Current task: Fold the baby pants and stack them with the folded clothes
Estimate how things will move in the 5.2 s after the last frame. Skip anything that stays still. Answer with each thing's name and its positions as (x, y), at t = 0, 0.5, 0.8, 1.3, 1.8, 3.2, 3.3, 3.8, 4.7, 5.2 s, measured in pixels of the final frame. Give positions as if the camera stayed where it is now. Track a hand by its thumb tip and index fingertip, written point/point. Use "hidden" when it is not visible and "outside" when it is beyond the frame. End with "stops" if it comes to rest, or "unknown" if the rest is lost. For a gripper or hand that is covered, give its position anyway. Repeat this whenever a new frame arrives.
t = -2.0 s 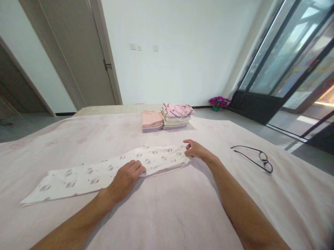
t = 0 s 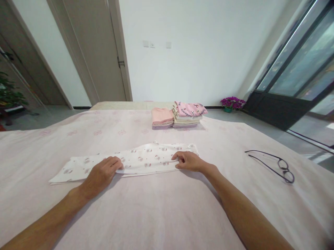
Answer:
left hand: (114, 168)/(121, 171) (108, 171)/(114, 172) (109, 171)/(114, 172) (108, 172)/(114, 172) (106, 172)/(113, 172) (70, 163)/(65, 166) (69, 163)/(64, 166) (68, 160)/(67, 160) (72, 162)/(73, 161) (71, 163)/(70, 154)
right hand: (179, 166)/(173, 161) (181, 163)/(173, 155) (182, 163)/(174, 154) (177, 161)/(173, 154) (177, 158)/(176, 158) stops

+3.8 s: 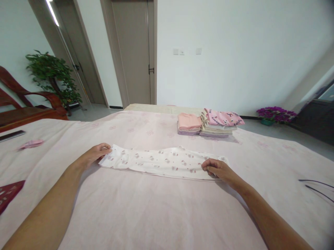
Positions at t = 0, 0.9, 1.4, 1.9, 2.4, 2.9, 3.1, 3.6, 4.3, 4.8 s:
left hand: (113, 150)/(111, 150) (116, 153)/(115, 151) (114, 153)/(113, 146) (115, 155)/(116, 156) (113, 154)/(115, 154) (107, 153)/(109, 153) (107, 153)/(110, 153) (119, 156)/(117, 151) (109, 153)/(110, 152) (107, 152)/(105, 155)
right hand: (205, 169)/(204, 169) (205, 169)/(204, 169) (205, 169)/(204, 169) (209, 162)/(207, 161) (213, 163)/(208, 160) stops

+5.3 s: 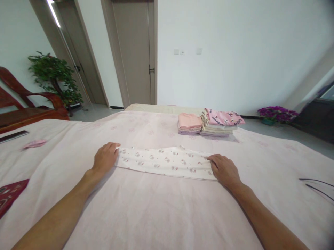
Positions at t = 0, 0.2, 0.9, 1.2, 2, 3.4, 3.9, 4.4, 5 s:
left hand: (119, 150)/(121, 147) (139, 158)/(142, 152) unknown
right hand: (213, 162)/(208, 159) (214, 162)/(208, 159) (206, 172)/(203, 173) (205, 177)/(203, 181) (208, 168)/(206, 170) (214, 162)/(211, 160) (213, 161)/(210, 158) (214, 162)/(215, 153) (202, 161)/(202, 150)

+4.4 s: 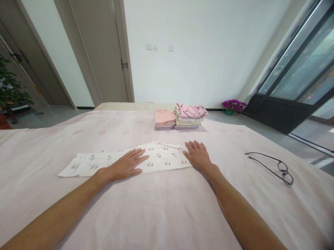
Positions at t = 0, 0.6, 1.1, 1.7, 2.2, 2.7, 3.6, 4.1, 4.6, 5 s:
left hand: (141, 171)/(149, 157) (123, 160)/(128, 154) (90, 163)/(92, 153) (75, 161)/(75, 157) (72, 161)/(72, 160) stops
right hand: (185, 152)/(186, 143) (175, 152)/(175, 143) (174, 157)/(175, 148) (174, 156)/(175, 148) (175, 155)/(175, 149) (125, 148)/(125, 147) (117, 148)/(118, 149) stops

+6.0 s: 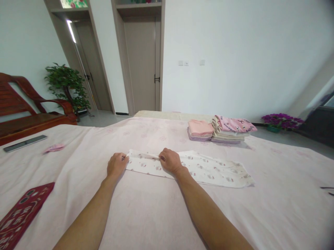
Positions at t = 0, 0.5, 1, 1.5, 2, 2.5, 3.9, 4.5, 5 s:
white patterned baby pants: (185, 165) (185, 166) (185, 166) (185, 166) (183, 166) (185, 167) (179, 168) stops
left hand: (127, 156)/(126, 158) (127, 156)/(126, 158) (127, 156)/(126, 159) (126, 157)/(126, 152) (146, 162)/(148, 156) (143, 165)/(146, 158) (136, 163)/(137, 163) (126, 159)/(122, 161) (130, 160)/(123, 165)
right hand: (162, 159)/(160, 158) (161, 153)/(162, 154) (161, 153)/(162, 154) (153, 160)/(153, 155) (150, 164)/(147, 161) (159, 172)/(159, 160) (217, 173)/(219, 163) (223, 171)/(223, 165) (225, 171)/(223, 165)

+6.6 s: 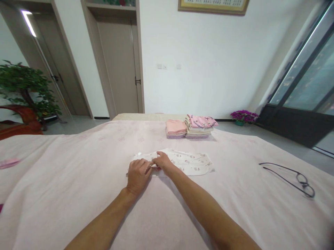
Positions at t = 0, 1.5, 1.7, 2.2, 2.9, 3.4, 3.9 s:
white patterned baby pants: (174, 162) (181, 163) stops
left hand: (151, 167)/(152, 164) (158, 173)/(167, 170) (158, 174)/(168, 171) (159, 175)/(168, 174) (163, 169)/(165, 169) (173, 165)/(171, 157) (154, 160)/(155, 156)
right hand: (152, 159)/(155, 153) (205, 161)/(202, 151) (206, 161)/(202, 151) (206, 163)/(202, 153) (198, 161)/(196, 153) (185, 170)/(184, 159) (189, 168)/(188, 158)

